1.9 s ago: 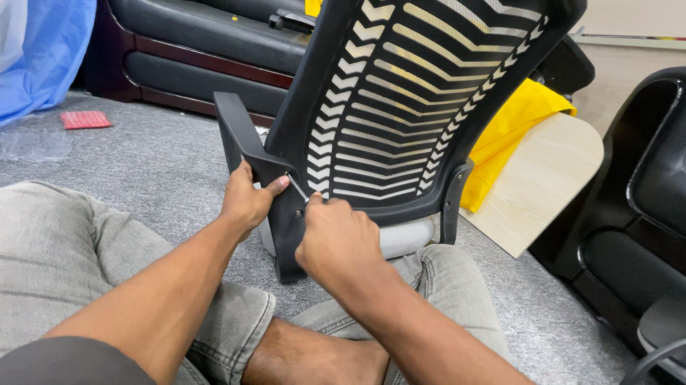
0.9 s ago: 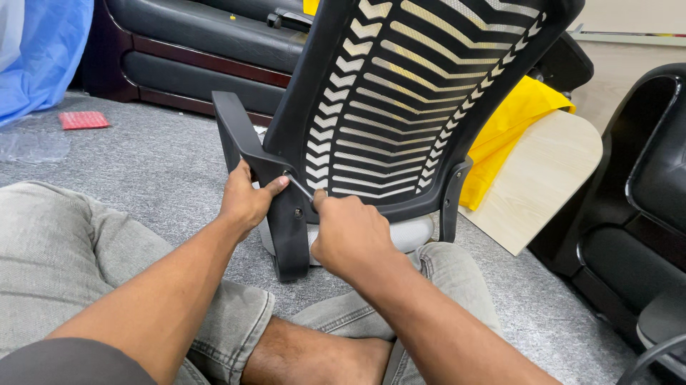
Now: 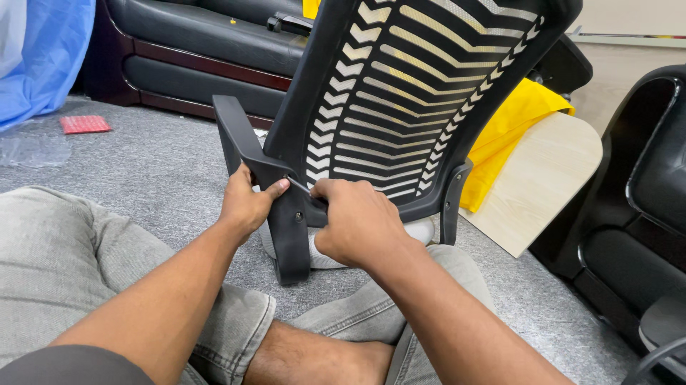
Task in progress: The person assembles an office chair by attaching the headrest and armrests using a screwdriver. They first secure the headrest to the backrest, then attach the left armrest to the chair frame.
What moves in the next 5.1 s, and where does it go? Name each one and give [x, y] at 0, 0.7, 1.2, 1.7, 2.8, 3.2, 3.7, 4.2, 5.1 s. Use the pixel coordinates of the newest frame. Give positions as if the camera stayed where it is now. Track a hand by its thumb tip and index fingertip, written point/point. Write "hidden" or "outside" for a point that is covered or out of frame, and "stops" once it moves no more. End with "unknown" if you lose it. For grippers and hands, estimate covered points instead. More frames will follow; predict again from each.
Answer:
black-handled screwdriver: [312, 197] [324, 213] [326, 211] [319, 208] [320, 203] [326, 206] [316, 203] [320, 200] [323, 201]
right hand: [333, 227]/[322, 200] [327, 226]/[335, 216] [331, 222]/[337, 216] [325, 226]/[332, 203] [334, 231]/[333, 216] [331, 209]/[326, 199] [325, 222]/[323, 211] [324, 205]/[323, 201] [330, 212]/[337, 193]

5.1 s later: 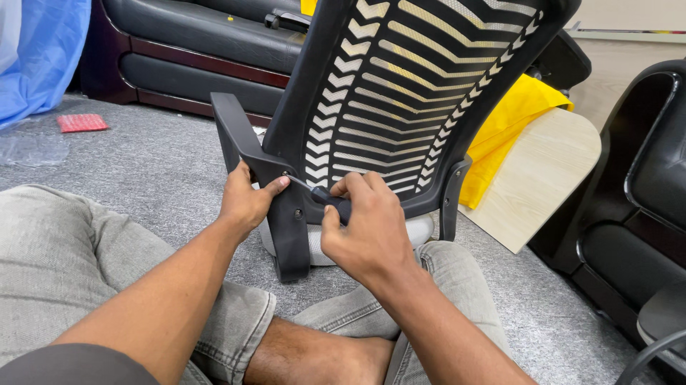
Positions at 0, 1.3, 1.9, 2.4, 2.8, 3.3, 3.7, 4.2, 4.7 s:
right hand: [331, 208]/[337, 189] [341, 201]/[356, 203] [327, 209]/[336, 190] [345, 206]/[364, 200] [345, 212]/[355, 196] [336, 222]/[343, 204] [316, 229]/[315, 205] [327, 227]/[331, 198] [323, 221]/[332, 199]

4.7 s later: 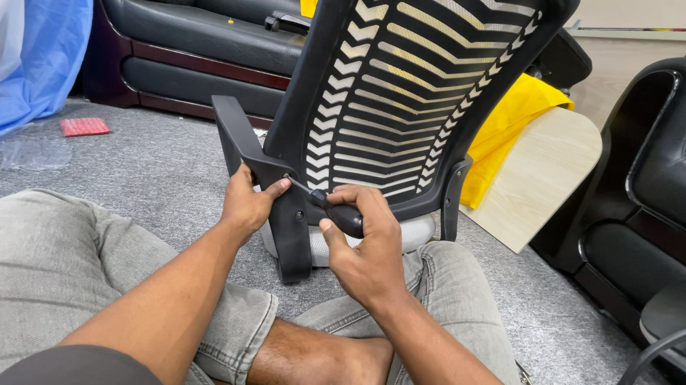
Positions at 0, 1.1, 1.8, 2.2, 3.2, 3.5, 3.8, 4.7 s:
right hand: [325, 222]/[333, 200] [333, 213]/[343, 196] [327, 226]/[325, 202] [324, 218]/[330, 198] [320, 207]/[326, 196] [329, 220]/[328, 191] [337, 214]/[351, 182] [338, 228]/[319, 199]

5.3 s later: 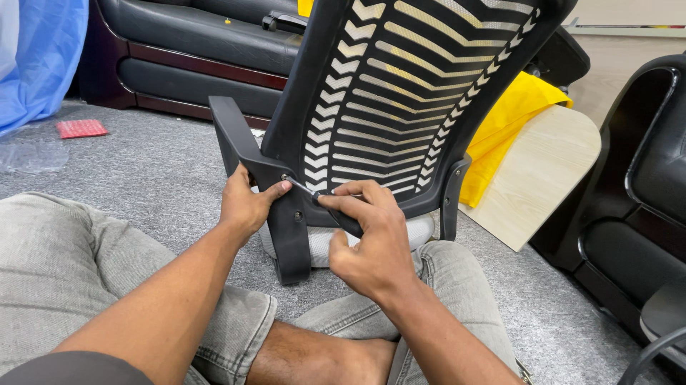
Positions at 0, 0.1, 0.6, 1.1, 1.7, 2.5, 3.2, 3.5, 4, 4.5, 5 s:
right hand: [341, 230]/[323, 199] [338, 221]/[327, 196] [334, 217]/[334, 190] [329, 210]/[337, 183] [335, 223]/[326, 194] [326, 216]/[327, 197] [336, 228]/[325, 199] [321, 213]/[331, 184] [339, 209]/[349, 191] [327, 214]/[331, 196] [336, 203]/[345, 185]

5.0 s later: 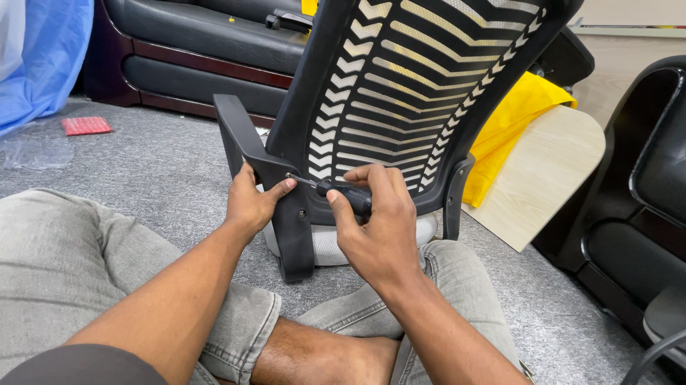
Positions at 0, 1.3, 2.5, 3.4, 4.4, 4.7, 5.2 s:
black-handled screwdriver: [327, 189] [320, 196] [331, 207] [331, 210] [322, 214] [326, 211] [330, 212]
right hand: [341, 201]/[350, 183] [336, 222]/[328, 187] [340, 225]/[349, 209] [343, 235]/[352, 214] [325, 248]/[326, 228] [344, 250]/[329, 235] [349, 241]/[341, 218]

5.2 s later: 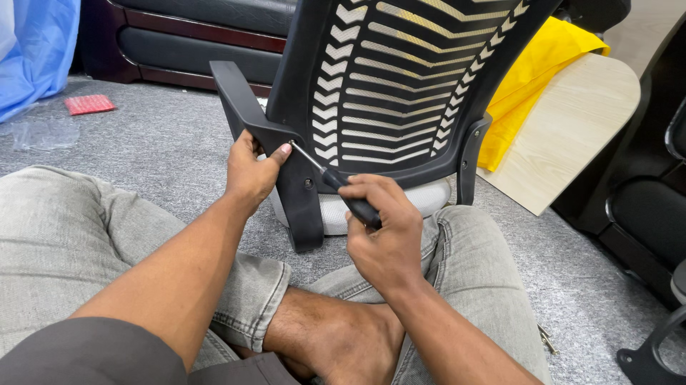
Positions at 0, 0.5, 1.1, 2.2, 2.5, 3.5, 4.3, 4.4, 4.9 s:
black-handled screwdriver: [334, 180] [335, 183] [332, 183] [328, 178] [329, 175] [316, 165] [310, 166] [306, 157] [311, 153]
black plastic armrest: [269, 140] [268, 140] [270, 141] [269, 140] [270, 140] [262, 135] [245, 133] stops
office chair with black slatted backrest: [398, 84] [398, 84] [398, 84] [401, 80] [400, 81] [398, 79] [381, 78] stops
left hand: [287, 149]/[275, 135] [301, 166]/[264, 134] [295, 154]/[269, 137] [290, 152]/[275, 143] [292, 151]/[274, 142] [283, 142]/[257, 129] [269, 141]/[237, 132] [269, 139]/[236, 126] [283, 156]/[236, 135]
right hand: [355, 210]/[346, 186] [362, 212]/[350, 186] [344, 213]/[354, 189] [334, 210]/[334, 188] [340, 205]/[344, 182] [321, 177]/[327, 160] [315, 174]/[317, 156] [315, 164]/[316, 150] [328, 165]/[320, 151]

